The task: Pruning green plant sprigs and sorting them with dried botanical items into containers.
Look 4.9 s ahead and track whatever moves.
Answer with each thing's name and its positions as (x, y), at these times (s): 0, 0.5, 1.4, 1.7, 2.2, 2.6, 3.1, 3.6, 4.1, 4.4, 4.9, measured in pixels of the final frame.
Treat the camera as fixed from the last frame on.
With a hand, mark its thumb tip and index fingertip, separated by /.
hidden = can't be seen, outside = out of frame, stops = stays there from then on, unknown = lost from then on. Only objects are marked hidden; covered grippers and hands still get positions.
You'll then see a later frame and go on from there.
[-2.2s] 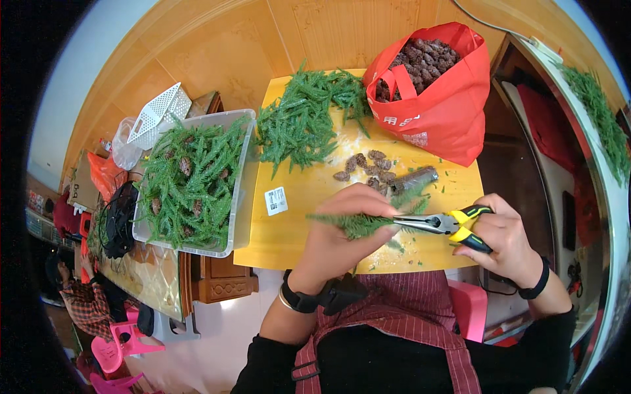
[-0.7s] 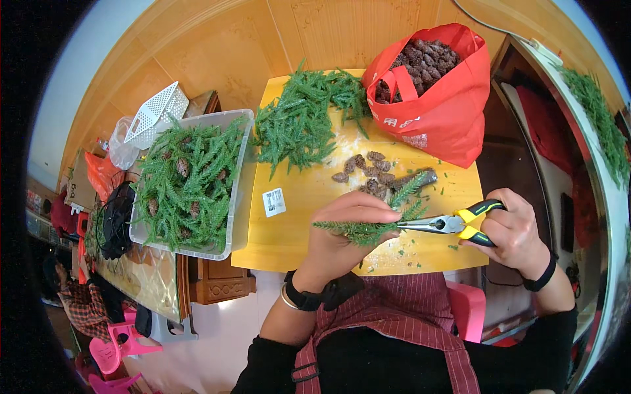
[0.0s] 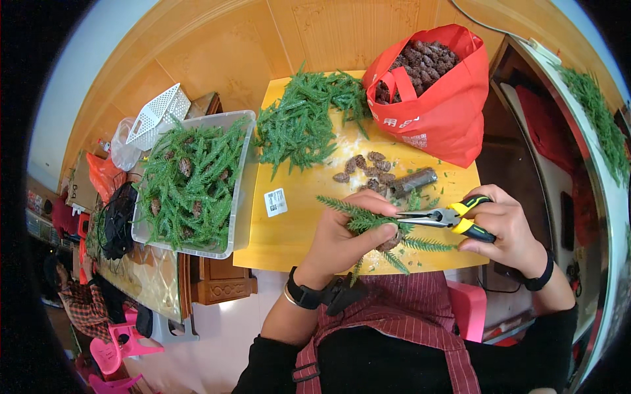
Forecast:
yellow and black needle-nose pliers: (451, 218) (448, 218) (459, 207) (455, 208) (436, 215) (437, 218) (427, 215) stops
green sprig ring with large pine cone: (380, 229) (383, 225) (383, 216) (351, 208) (317, 194) (252, 199) (137, 181) (152, 180) stops
left hand: (390, 233)/(393, 215) (389, 234)/(389, 207) (378, 221)/(384, 201) (351, 220)/(351, 193) (318, 206)/(311, 181) (250, 211)/(243, 186) (122, 169)/(129, 165) (117, 167)/(124, 160) (286, 196)/(302, 185) (280, 203)/(295, 195) (276, 207)/(292, 199)
right hand: (460, 255)/(471, 227) (456, 255)/(474, 237) (467, 245)/(464, 234) (470, 231)/(475, 226) (452, 242)/(458, 228) (463, 241)/(466, 227) (470, 256)/(469, 237) (475, 234)/(475, 227) (430, 218)/(430, 217) (372, 186)/(372, 181) (303, 152)/(305, 129)

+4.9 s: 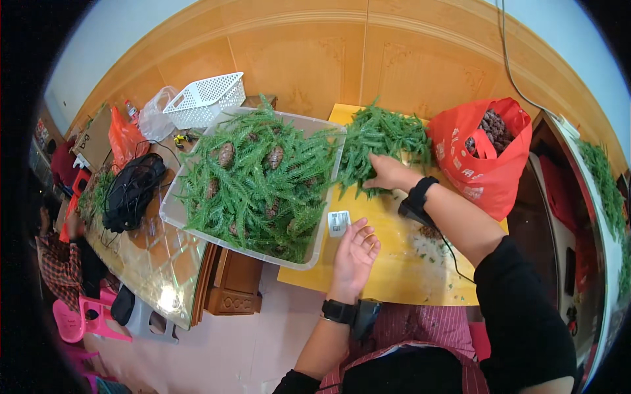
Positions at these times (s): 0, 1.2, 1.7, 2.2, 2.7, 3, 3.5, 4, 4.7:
green pine sprig loop: hidden (410, 232) (409, 253) (411, 254) (410, 254) (407, 256) stops
left hand: (347, 226)/(362, 222) (374, 236)/(383, 224) (400, 257)/(397, 238) (404, 258)/(404, 241) (401, 253)/(402, 240) (406, 258)/(407, 243) (406, 256)/(405, 238) (406, 262)/(398, 255) (407, 256)/(402, 250)
right hand: (367, 181)/(372, 160) (429, 237)/(415, 234) (433, 245)/(428, 225) (423, 255)/(424, 239) (415, 258)/(420, 236) (418, 254)/(420, 239) (422, 248)/(423, 240) (417, 251)/(415, 244) (419, 253)/(419, 244)

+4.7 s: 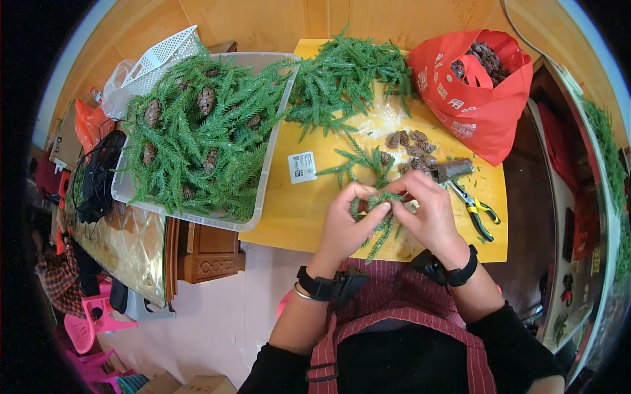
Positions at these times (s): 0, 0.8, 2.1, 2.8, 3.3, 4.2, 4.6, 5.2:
green pine sprig loop: (381, 210) (382, 217) (380, 251) (382, 224) (389, 220) stops
left hand: (382, 206)/(376, 197) (372, 199)/(370, 199) (387, 216)/(382, 220) (354, 188)/(351, 187) stops
right hand: (398, 202)/(396, 191) (400, 198)/(393, 182) (397, 214)/(395, 204) (437, 182)/(406, 190) (438, 206)/(422, 201) (430, 211)/(426, 191) (429, 218)/(428, 198) (431, 204)/(422, 192)

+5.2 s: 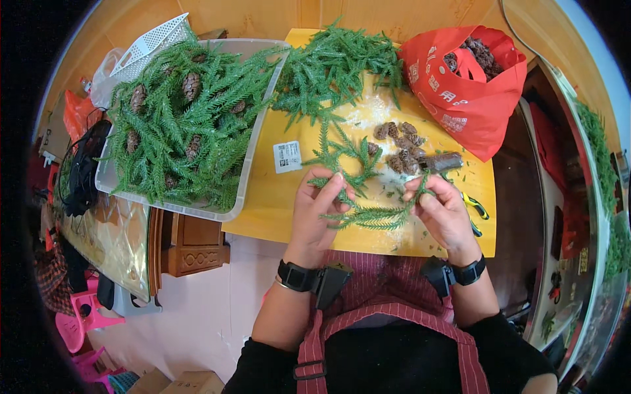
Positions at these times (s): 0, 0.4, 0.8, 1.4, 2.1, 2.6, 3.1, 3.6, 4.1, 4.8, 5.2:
green pine sprig loop: (377, 211) (375, 209) (376, 216) (383, 214) (384, 216) (382, 217) (384, 224) (385, 225) (375, 226) (392, 205) (388, 212)
left hand: (338, 176)/(334, 175) (338, 179)/(336, 173) (360, 194)/(358, 186) (374, 211)/(373, 202) (375, 203)/(375, 203) (374, 197)/(372, 202) (378, 206)/(377, 205) (378, 212)/(375, 211) (376, 205)/(374, 208) (377, 209)/(376, 205) (382, 209)/(379, 204)
right hand: (420, 196)/(411, 184) (424, 191)/(410, 182) (408, 196)/(394, 185) (393, 212)/(392, 192) (390, 210)/(394, 198) (393, 206)/(393, 197) (394, 204)/(390, 206) (387, 222)/(395, 213) (391, 210)/(400, 205) (397, 211)/(396, 201) (393, 208)/(396, 195)

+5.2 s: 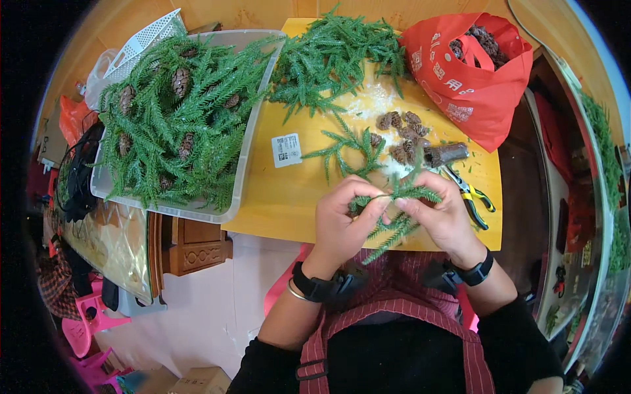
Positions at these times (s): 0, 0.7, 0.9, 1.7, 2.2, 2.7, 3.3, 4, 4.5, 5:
green pine sprig loop: (392, 207) (384, 220) (393, 208) (393, 212) (382, 217) (402, 199) (398, 191) (409, 197) (426, 191) (450, 190)
left hand: (386, 204)/(383, 199) (379, 192)/(379, 194) (379, 194)/(377, 192) (385, 203)/(382, 199) (379, 195)/(379, 194) (390, 209)/(390, 199) (392, 219)/(400, 214) (396, 219)/(399, 215) (408, 207)/(411, 189) (439, 216)/(438, 197)
right hand: (398, 203)/(401, 189) (410, 209)/(393, 197) (412, 200)/(398, 186) (399, 214)/(407, 204) (398, 199)/(408, 192) (419, 200)/(415, 188) (413, 220)/(411, 210) (411, 217)/(414, 207) (436, 225)/(448, 212) (458, 240)/(462, 236)

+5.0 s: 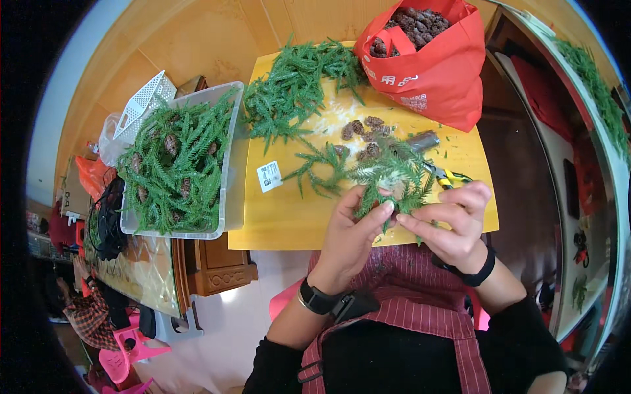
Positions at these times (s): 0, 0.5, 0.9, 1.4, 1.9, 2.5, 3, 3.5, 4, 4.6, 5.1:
yellow and black needle-nose pliers: (444, 176) (444, 176) (444, 176) (444, 176) (444, 176) (417, 228) (407, 231) (407, 227) (408, 225) (412, 223) (416, 223)
green pine sprig loop: (392, 180) (390, 182) (384, 183) (383, 180) (368, 179) (361, 174) (360, 171) (362, 175) (358, 169) (355, 158) (356, 158)
left hand: (388, 207)/(385, 190) (386, 203)/(379, 189) (388, 206)/(382, 191) (385, 200)/(378, 186) (368, 198)/(363, 188) (360, 194)/(349, 180) (358, 192)/(350, 184) (357, 195)/(351, 183) (360, 192)/(351, 180) (360, 182)/(353, 172) (363, 185)/(354, 172)
right hand: (415, 226)/(410, 222) (416, 224)/(413, 218) (414, 228)/(412, 217) (406, 232)/(400, 221) (456, 198)/(459, 171) (446, 246)/(427, 239) (433, 255)/(407, 243) (432, 252)/(412, 253) (430, 253)/(418, 258) (432, 251)/(419, 253) (427, 257)/(413, 244)

